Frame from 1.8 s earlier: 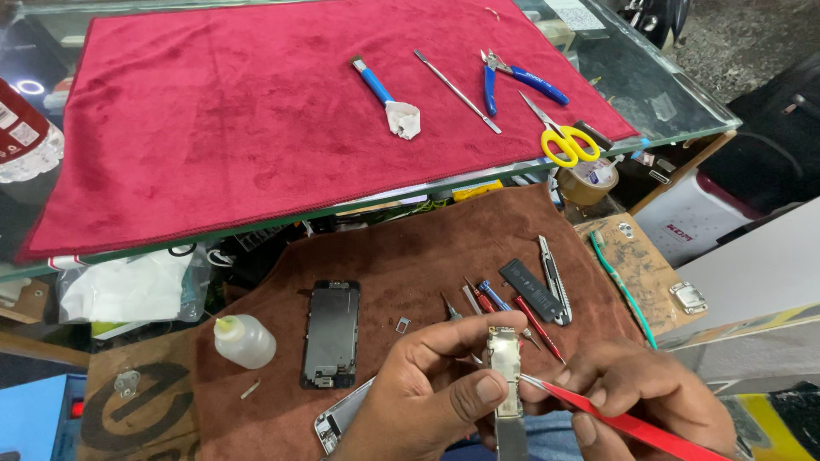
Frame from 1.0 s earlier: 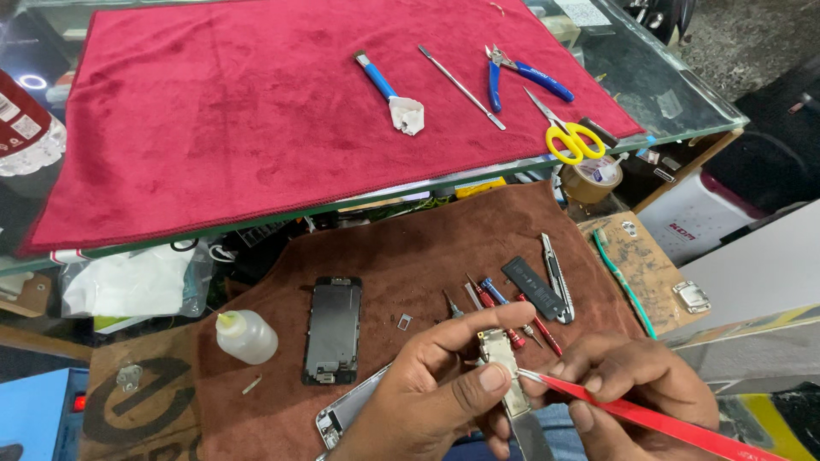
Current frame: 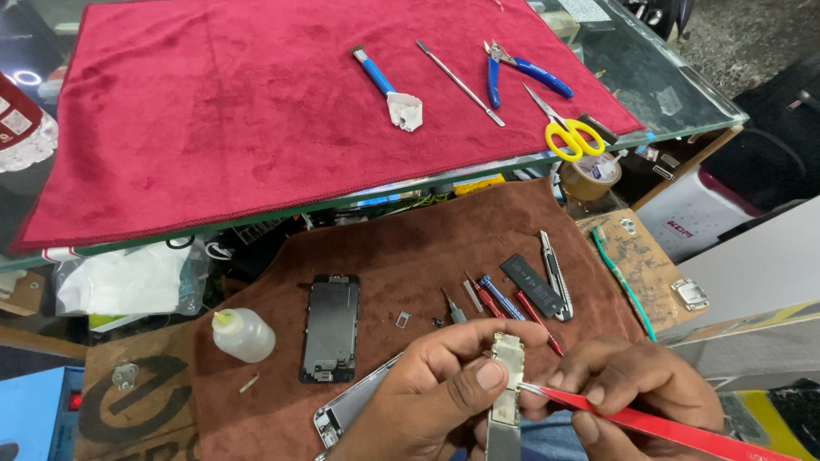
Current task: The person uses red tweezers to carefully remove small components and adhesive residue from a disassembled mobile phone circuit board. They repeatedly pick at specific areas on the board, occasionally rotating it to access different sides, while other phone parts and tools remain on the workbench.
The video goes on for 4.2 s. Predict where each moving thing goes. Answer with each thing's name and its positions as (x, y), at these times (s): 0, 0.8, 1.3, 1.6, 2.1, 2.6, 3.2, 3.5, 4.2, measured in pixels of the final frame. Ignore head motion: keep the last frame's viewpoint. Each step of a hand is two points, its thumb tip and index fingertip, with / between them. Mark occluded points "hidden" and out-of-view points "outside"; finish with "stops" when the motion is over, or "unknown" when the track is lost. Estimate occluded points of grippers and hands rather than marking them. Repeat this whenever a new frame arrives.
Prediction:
phone circuit board: (504, 412) (494, 413) (490, 414) (482, 415) (477, 416) (482, 427) (484, 421) (486, 419) (509, 402)
red tweezers: (638, 421) (636, 426) (638, 428) (636, 432) (620, 429) (632, 437) (631, 432) (633, 431) (609, 423)
small metal shield cover: (509, 360) (506, 365) (506, 364) (499, 367) (495, 365) (505, 383) (506, 374) (508, 371) (489, 355)
left hand: (495, 358)/(535, 338) (496, 354)/(543, 347) (497, 353)/(542, 347) (492, 362)/(540, 357) (483, 366)/(528, 356) (489, 379)/(540, 372) (489, 370)/(543, 356) (491, 363)/(544, 350) (485, 391)/(503, 319)
right hand: (580, 408)/(600, 391) (567, 417)/(594, 401) (568, 413)/(596, 397) (556, 425)/(584, 410) (555, 416)/(579, 402) (562, 430)/(590, 416) (572, 429)/(600, 414) (574, 427)/(600, 412) (565, 423)/(593, 404)

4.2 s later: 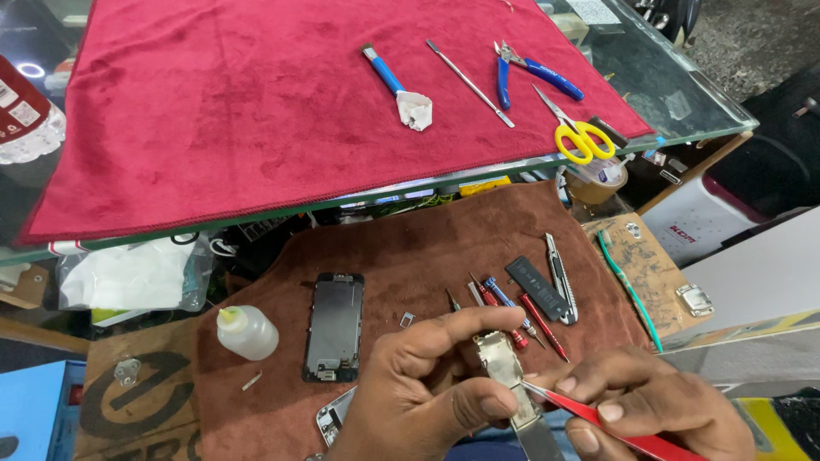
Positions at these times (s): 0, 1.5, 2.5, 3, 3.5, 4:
phone circuit board: (520, 407) (515, 407) (508, 404) (508, 402) (503, 399) (493, 376)
red tweezers: (620, 429) (640, 426) (623, 429) (610, 427) (632, 418) (694, 413)
small metal shield cover: (500, 359) (495, 357) (491, 351) (491, 348) (489, 345) (471, 321)
left hand: (497, 396)/(514, 322) (493, 372)/(518, 335) (494, 365)/(507, 322) (495, 363)/(512, 322) (487, 356)/(517, 327) (468, 328)/(490, 287)
right hand: (574, 428)/(604, 410) (578, 410)/(602, 396) (577, 416)/(602, 406) (575, 420)/(592, 403) (572, 409)/(591, 395) (647, 397)/(674, 379)

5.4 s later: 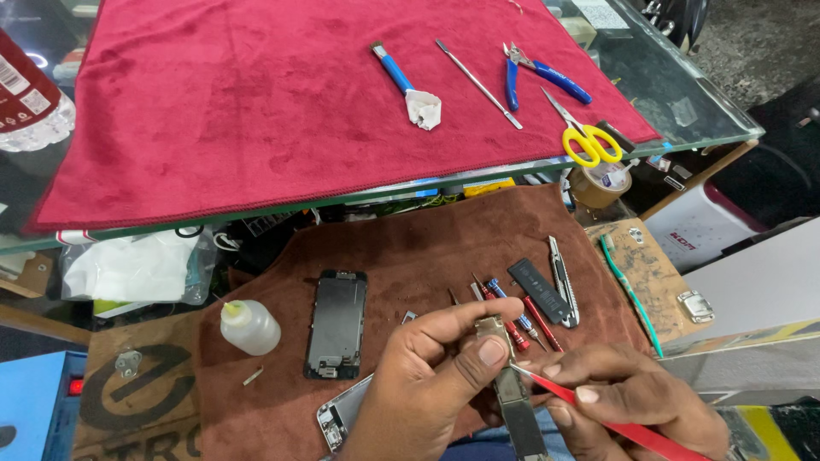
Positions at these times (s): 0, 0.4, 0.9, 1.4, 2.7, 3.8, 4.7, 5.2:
phone circuit board: (510, 389) (506, 386) (502, 392) (502, 393) (510, 377) (508, 370) (501, 379) (497, 383)
red tweezers: (618, 421) (586, 419) (616, 422) (619, 420) (635, 395) (585, 409) (592, 409) (617, 411)
left hand: (498, 342)/(514, 314) (490, 331)/(509, 307) (489, 339)/(517, 319) (488, 337)/(517, 323) (492, 330)/(520, 315) (478, 310)/(511, 309) (483, 322)/(516, 310) (496, 333)/(522, 318)
right hand: (561, 394)/(580, 386) (549, 401)/(564, 390) (554, 401)/(575, 386) (555, 401)/(574, 386) (562, 381)/(577, 372) (565, 407)/(564, 380) (579, 407)/(569, 377) (574, 397)/(563, 380)

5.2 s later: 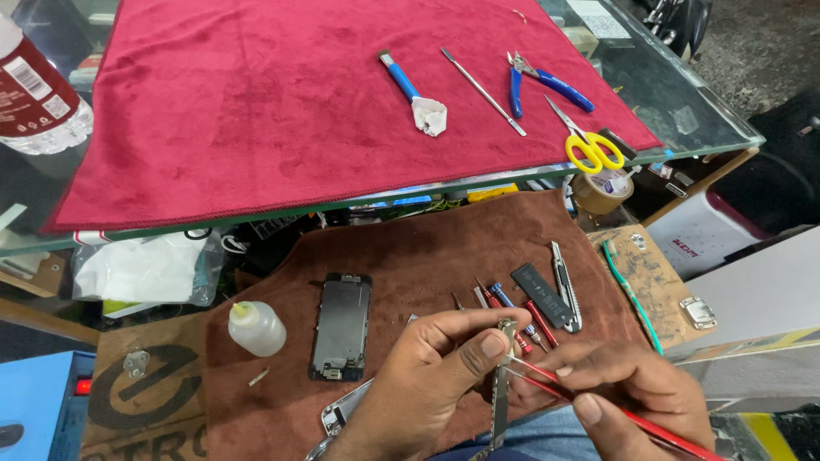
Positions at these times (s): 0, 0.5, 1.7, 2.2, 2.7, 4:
phone circuit board: (501, 384) (502, 381) (505, 380) (516, 375) (516, 371) (515, 353)
red tweezers: (620, 414) (595, 412) (573, 415) (569, 411) (569, 408) (579, 400)
small metal shield cover: (507, 341) (504, 338) (496, 337) (501, 333) (499, 331) (516, 318)
left hand: (499, 335)/(525, 321) (492, 328)/(521, 317) (488, 325)/(507, 317) (481, 317)/(515, 319) (479, 313)/(517, 320) (508, 352)/(518, 295)
right hand: (577, 400)/(567, 382) (578, 409)/(570, 389) (552, 404)/(556, 401) (553, 420)/(556, 396) (552, 412)/(558, 389) (557, 397)/(567, 380)

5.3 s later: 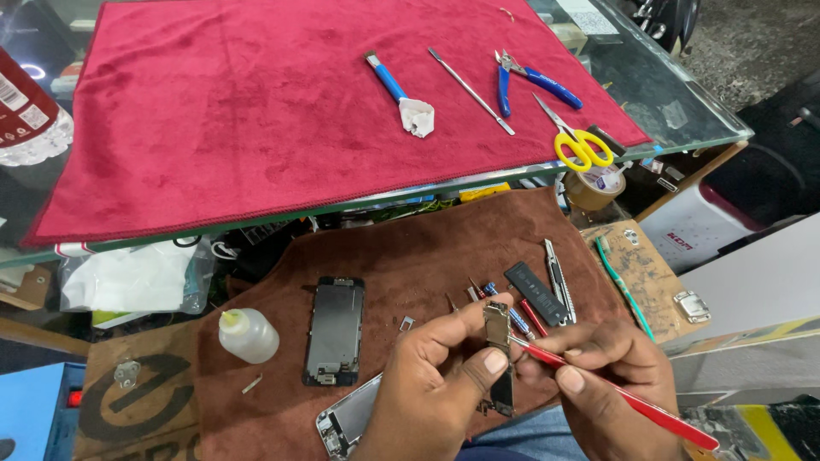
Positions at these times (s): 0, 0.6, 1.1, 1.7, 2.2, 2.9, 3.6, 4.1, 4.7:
phone circuit board: (500, 356) (485, 344) (503, 345) (515, 353) (502, 355) (504, 350) (494, 354) (528, 360) (545, 373)
red tweezers: (618, 393) (613, 398) (622, 388) (588, 396) (536, 403) (555, 411) (534, 416) (622, 400) (617, 371)
small metal shield cover: (497, 325) (480, 322) (505, 334) (512, 338) (492, 338) (495, 337) (481, 340) (479, 341) (468, 328)
left hand: (499, 356)/(515, 331) (491, 344)/(498, 293) (503, 359)/(502, 327) (506, 358)/(511, 338) (488, 353)/(488, 347) (489, 357)/(491, 346) (489, 355)/(492, 335) (478, 344)/(489, 327) (466, 326)/(476, 319)
right hand: (574, 373)/(578, 358) (559, 379)/(573, 361) (558, 357)/(545, 329) (524, 363)/(522, 319) (497, 378)/(512, 310) (499, 387)/(512, 310) (499, 382)/(501, 331) (532, 357)/(508, 330) (560, 356)/(524, 354)

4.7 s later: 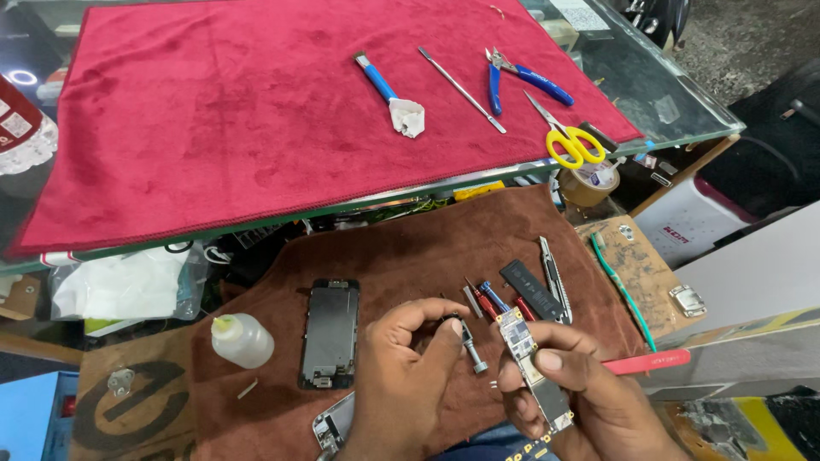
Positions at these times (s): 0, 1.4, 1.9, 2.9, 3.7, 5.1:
phone circuit board: (536, 371) (525, 394) (527, 391) (534, 381) (537, 384) (524, 378)
red tweezers: (607, 368) (601, 381) (603, 380) (605, 366) (601, 366) (641, 409)
small metal shield cover: (459, 328) (470, 348) (491, 326) stops
left hand: (456, 326)/(466, 318) (477, 360)/(485, 342) (467, 324)/(479, 318) (495, 355)/(506, 321) (495, 358)/(510, 320) (498, 363)/(509, 355)
right hand: (550, 354)/(515, 352) (539, 378)/(507, 378) (544, 375)/(510, 371) (546, 361)/(515, 362) (550, 360)/(518, 363) (538, 376)/(523, 370)

